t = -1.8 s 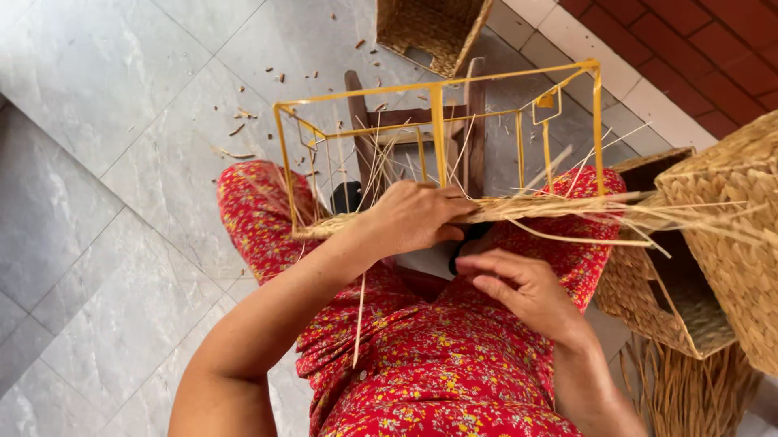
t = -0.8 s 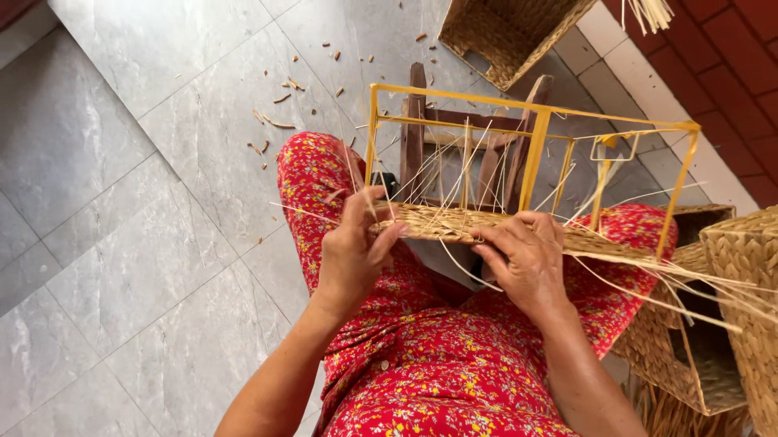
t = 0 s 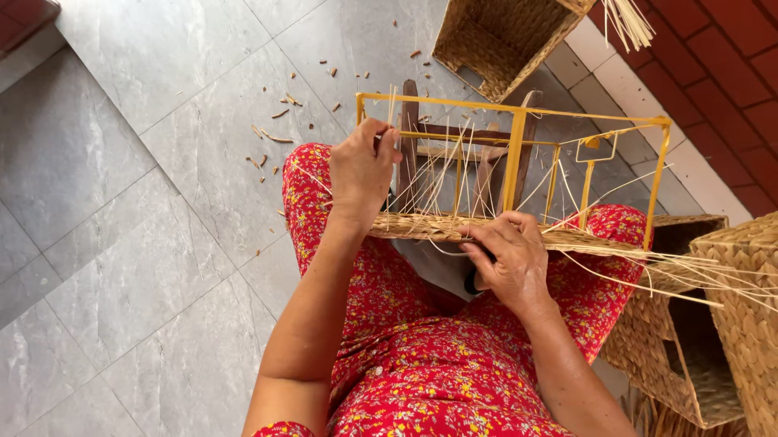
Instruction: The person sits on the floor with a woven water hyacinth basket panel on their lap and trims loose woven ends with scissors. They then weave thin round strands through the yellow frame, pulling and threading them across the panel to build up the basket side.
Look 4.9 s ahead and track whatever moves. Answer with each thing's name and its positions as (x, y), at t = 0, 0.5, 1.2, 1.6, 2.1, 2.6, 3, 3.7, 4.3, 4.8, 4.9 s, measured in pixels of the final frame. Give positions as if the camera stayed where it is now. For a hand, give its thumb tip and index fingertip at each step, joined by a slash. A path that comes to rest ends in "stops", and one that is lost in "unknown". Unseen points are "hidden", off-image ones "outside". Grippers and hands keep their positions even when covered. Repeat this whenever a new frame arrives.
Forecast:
left hand: (391, 126)/(388, 128) (398, 122)/(396, 124) (387, 201)/(375, 177) (376, 231)/(376, 220) (378, 218)/(371, 213) (379, 213)/(368, 206) (404, 218)/(394, 216) (400, 221)/(398, 218) (401, 202)/(388, 200) (422, 221)/(406, 222) (420, 226)/(406, 220)
right hand: (464, 248)/(463, 228) (427, 286)/(417, 273) (388, 177)/(391, 183) (383, 211)/(385, 206) (387, 188)/(394, 177) (394, 176)/(401, 172) (407, 179)/(409, 178) (416, 198)/(423, 195) (409, 209)/(413, 207) (415, 152)/(417, 170) (418, 149)/(416, 163)

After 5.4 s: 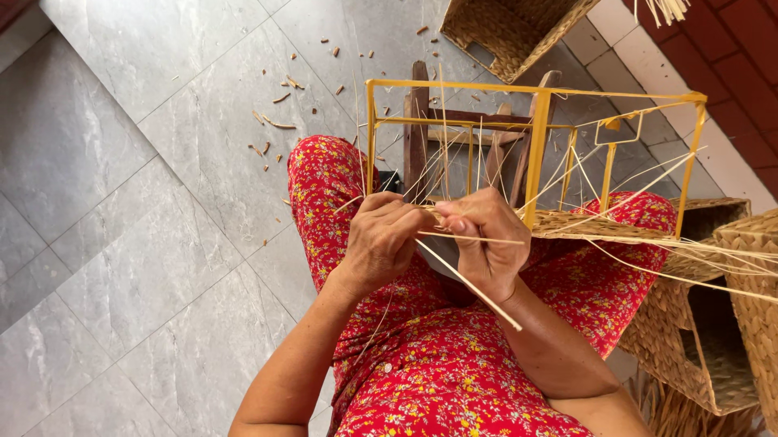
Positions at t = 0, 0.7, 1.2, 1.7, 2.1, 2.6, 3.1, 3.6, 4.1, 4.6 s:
left hand: (417, 227)/(425, 222) (434, 195)/(422, 191) (424, 189)/(417, 184) (451, 211)/(438, 194) (444, 202)/(439, 199) (427, 186)/(433, 192) (455, 217)/(447, 205) (456, 240)/(462, 231) (466, 224)/(459, 211) (470, 204)/(450, 205)
right hand: (454, 214)/(449, 210) (430, 108)/(426, 128) (444, 173)/(445, 175) (439, 119)/(438, 141) (477, 105)/(461, 113) (516, 137)/(493, 144) (460, 165)/(465, 171) (475, 222)/(482, 220) (478, 159)/(479, 165) (458, 124)/(459, 136)

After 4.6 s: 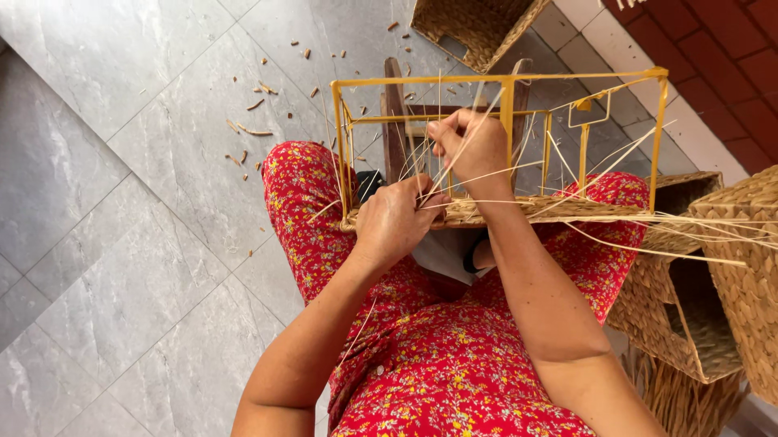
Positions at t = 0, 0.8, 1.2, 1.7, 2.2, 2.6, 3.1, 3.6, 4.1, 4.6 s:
left hand: (449, 199)/(430, 201) (429, 191)/(421, 189) (428, 189)/(424, 189) (459, 220)/(451, 204) (454, 229)/(449, 213) (457, 225)/(449, 214) (454, 224)/(449, 210) (450, 233)/(451, 218) (466, 236)/(467, 218) (457, 224)/(455, 212)
right hand: (431, 120)/(433, 132) (464, 189)/(482, 178) (454, 168)/(469, 143) (486, 153)/(487, 148) (526, 93)/(518, 87) (511, 95)/(507, 101) outside (503, 117)/(481, 89) (383, 92)/(372, 89) (654, 47)/(647, 33)

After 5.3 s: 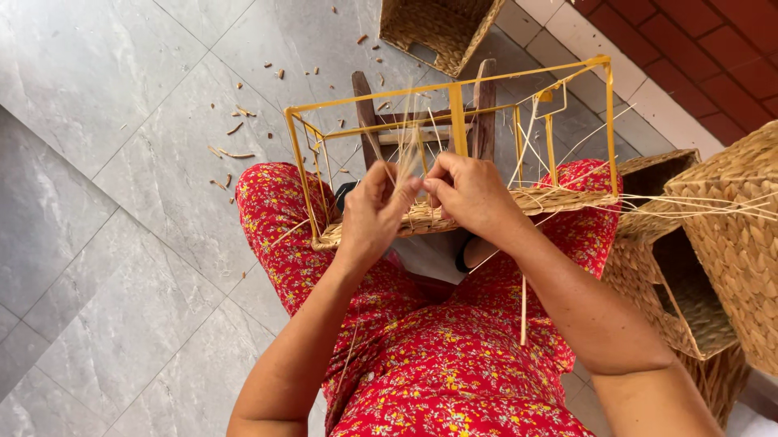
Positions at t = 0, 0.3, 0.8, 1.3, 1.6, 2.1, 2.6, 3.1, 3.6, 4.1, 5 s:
left hand: (420, 182)/(412, 186) (440, 224)/(423, 215) (433, 233)/(425, 218) (437, 223)/(429, 217) (431, 217)/(424, 212) (398, 190)/(398, 170) (436, 214)/(415, 216) (418, 200)/(418, 203) (433, 214)/(423, 212) (435, 213)/(426, 213) (436, 219)/(426, 212)
right hand: (428, 184)/(435, 189) (437, 185)/(443, 190) (446, 188)/(449, 192) (506, 203)/(494, 203) (434, 241)/(435, 217) (429, 180)/(423, 173) (429, 151)/(427, 149) (442, 147)/(443, 158) (448, 151)/(445, 157) (441, 168)/(441, 173) (459, 190)/(463, 195)

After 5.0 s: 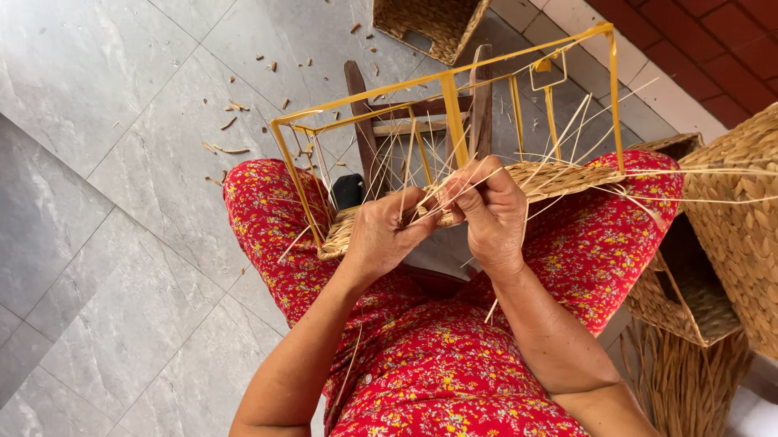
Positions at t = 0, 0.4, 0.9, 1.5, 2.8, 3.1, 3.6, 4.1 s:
yellow wire basket frame with woven panel: (463, 166) (464, 167) (467, 173) (458, 167) (477, 176) stops
left hand: (433, 215)/(423, 208) (435, 217)/(426, 209) (435, 219)/(434, 218) (435, 224)/(418, 203) (432, 228)/(435, 208) (438, 214)/(435, 213) (444, 224)/(435, 216) (458, 228)/(440, 221)
right hand: (456, 186)/(459, 190) (458, 175)/(463, 185) (471, 180)/(464, 177) (426, 172)/(429, 177) (433, 164)/(447, 137) (484, 166)/(489, 145) (451, 202)/(458, 194) (455, 166)/(458, 165)

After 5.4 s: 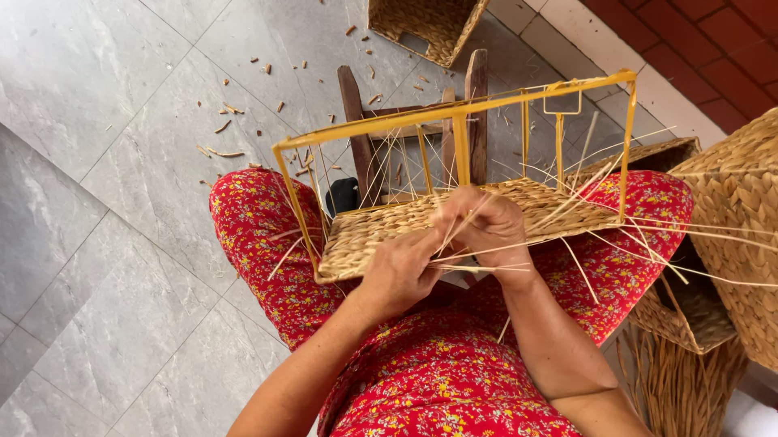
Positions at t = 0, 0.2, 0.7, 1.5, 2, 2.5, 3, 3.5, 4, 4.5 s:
yellow wire basket frame with woven panel: (463, 191) (466, 191) (460, 189) (471, 196) (470, 195) (478, 193) (474, 179) (468, 185) stops
left hand: (444, 261)/(449, 236) (451, 256)/(446, 241) (445, 256)/(451, 247) (454, 270)/(460, 253) (443, 260)/(453, 247) (463, 249)/(466, 241) (443, 208)/(447, 195) (436, 123)/(442, 124) (441, 244)/(432, 209) (442, 248)/(443, 238)
right hand: (440, 219)/(442, 217) (448, 178)/(448, 179) (476, 194)/(485, 192) (468, 224)/(476, 221) (473, 258)/(472, 249) (462, 144)/(465, 144) (475, 122)/(474, 109) (448, 207)/(452, 179) (447, 201)/(454, 195) (454, 225)/(466, 222)

